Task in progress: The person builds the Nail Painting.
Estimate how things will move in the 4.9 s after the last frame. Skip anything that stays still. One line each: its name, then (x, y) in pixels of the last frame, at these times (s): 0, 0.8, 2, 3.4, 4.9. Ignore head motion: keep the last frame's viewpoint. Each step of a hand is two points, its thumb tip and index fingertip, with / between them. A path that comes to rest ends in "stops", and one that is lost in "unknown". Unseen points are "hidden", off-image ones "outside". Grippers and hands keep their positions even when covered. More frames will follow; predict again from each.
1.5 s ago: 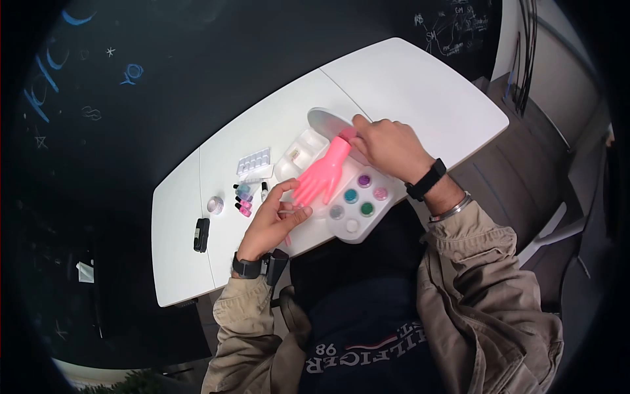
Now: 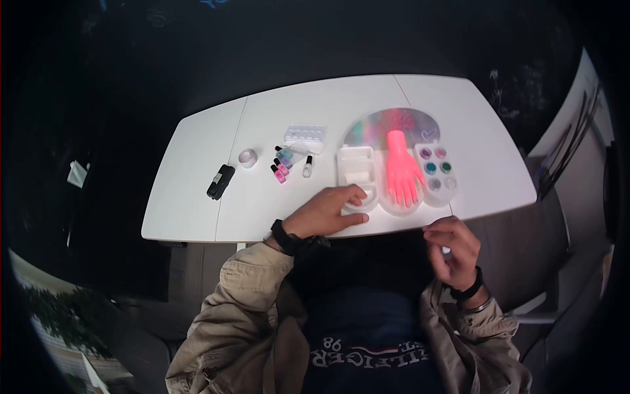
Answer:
nail salon station with pink practice hand and glitter pots: (399, 165) (411, 163) stops
white tray of false nails: (305, 134) (312, 131) (375, 136) (402, 141) (402, 141)
colorful nail sticker sheet: hidden hidden hidden (322, 141) (366, 126)
left hand: (364, 218)/(363, 198) (317, 137)/(305, 123) (345, 127)/(345, 116) (311, 145)/(318, 131) (349, 118)/(351, 112)

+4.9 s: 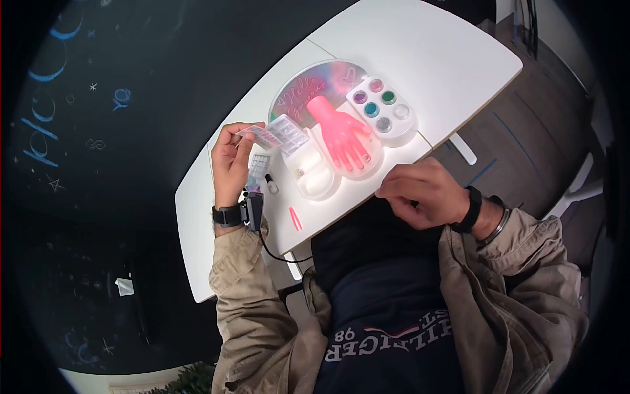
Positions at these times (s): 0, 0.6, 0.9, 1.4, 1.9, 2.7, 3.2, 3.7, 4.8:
colorful nail sticker sheet: (259, 136) (280, 135) stops
clear tray of false nails: (258, 165) (258, 165) (258, 165) (258, 165) (256, 148) (267, 142) (293, 129) (294, 132) (286, 142)
left hand: (253, 133)/(253, 125) (265, 134)/(256, 134) (274, 139)/(263, 140) (259, 149)/(245, 146) (262, 154)/(240, 137) (264, 143)/(258, 132) (282, 138)/(290, 129) (278, 140)/(288, 130) (205, 197)/(200, 194)

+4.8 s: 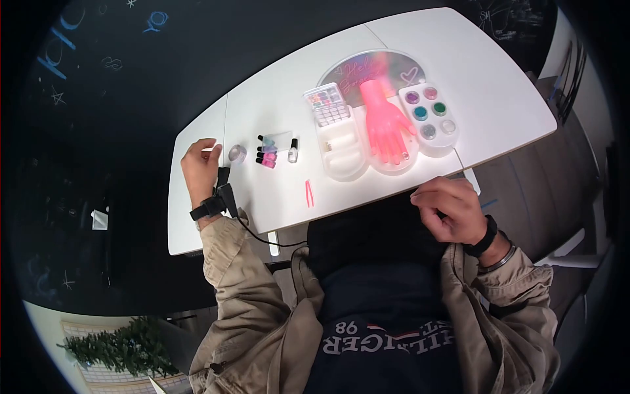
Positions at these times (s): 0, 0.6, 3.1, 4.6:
small round clear jar: (236, 154) (237, 153) (345, 135) (341, 139)
left hand: (218, 146)/(213, 142) (247, 159)/(238, 142) (325, 150)/(347, 134) (309, 180)/(302, 168)

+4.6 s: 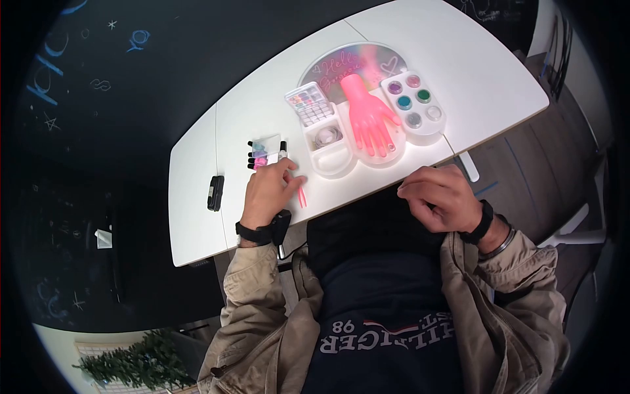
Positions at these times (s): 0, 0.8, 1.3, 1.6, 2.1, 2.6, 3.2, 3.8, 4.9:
pink tweezers: (301, 195) (280, 133) (302, 122) stops
clear plastic lid: (268, 146) hidden hidden hidden hidden (267, 145) (258, 121) (322, 134) (322, 134)
left hand: (300, 180)/(292, 169) (268, 140)/(263, 123) (296, 120)/(294, 108) (296, 124)/(295, 119) (286, 125)/(295, 115) (263, 156)/(260, 133) (264, 137)/(237, 99) (325, 152)/(314, 128) (253, 142)/(245, 135)

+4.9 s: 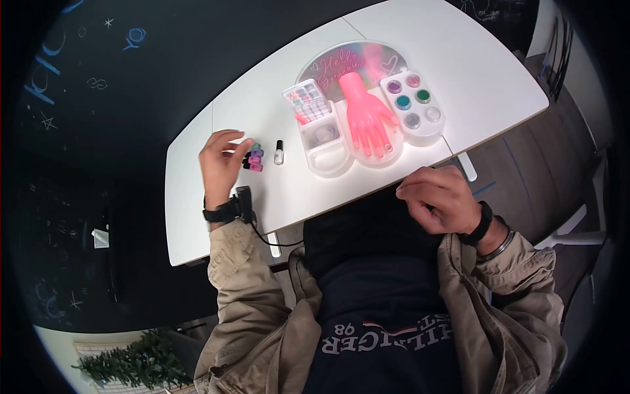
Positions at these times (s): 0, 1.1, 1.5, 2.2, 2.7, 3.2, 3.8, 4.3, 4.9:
pink nail polish bottle: (254, 167) (253, 169) (251, 160) (310, 159) stops
light pink nail polish bottle: (254, 161) (254, 161) (254, 161) (254, 161) (254, 161) (257, 159) (257, 146) (319, 155) (320, 156)
left hand: (250, 141)/(242, 134) (254, 174)/(245, 164) (244, 160)/(237, 153) (309, 157)/(307, 141) (257, 143)/(248, 135) (252, 168)/(248, 160) (251, 144)/(248, 138) (315, 154)/(315, 142) (263, 140)/(259, 131)

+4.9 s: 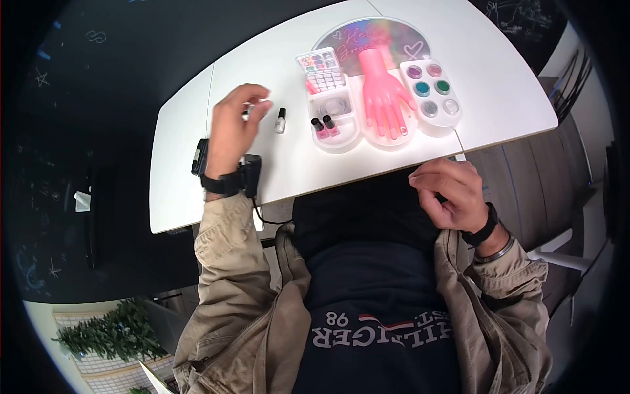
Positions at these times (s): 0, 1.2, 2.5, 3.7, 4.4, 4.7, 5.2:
purple nail polish bottle: hidden (282, 96) (339, 124) stops
teal nail polish bottle: (251, 110) (251, 110) (251, 110) (348, 120) stops
left hand: (268, 102)/(265, 93) (270, 101)/(266, 91) (252, 103)/(244, 87) (340, 123)/(346, 104) (343, 125)/(355, 106) (335, 119)/(339, 94) (284, 116)/(277, 106)

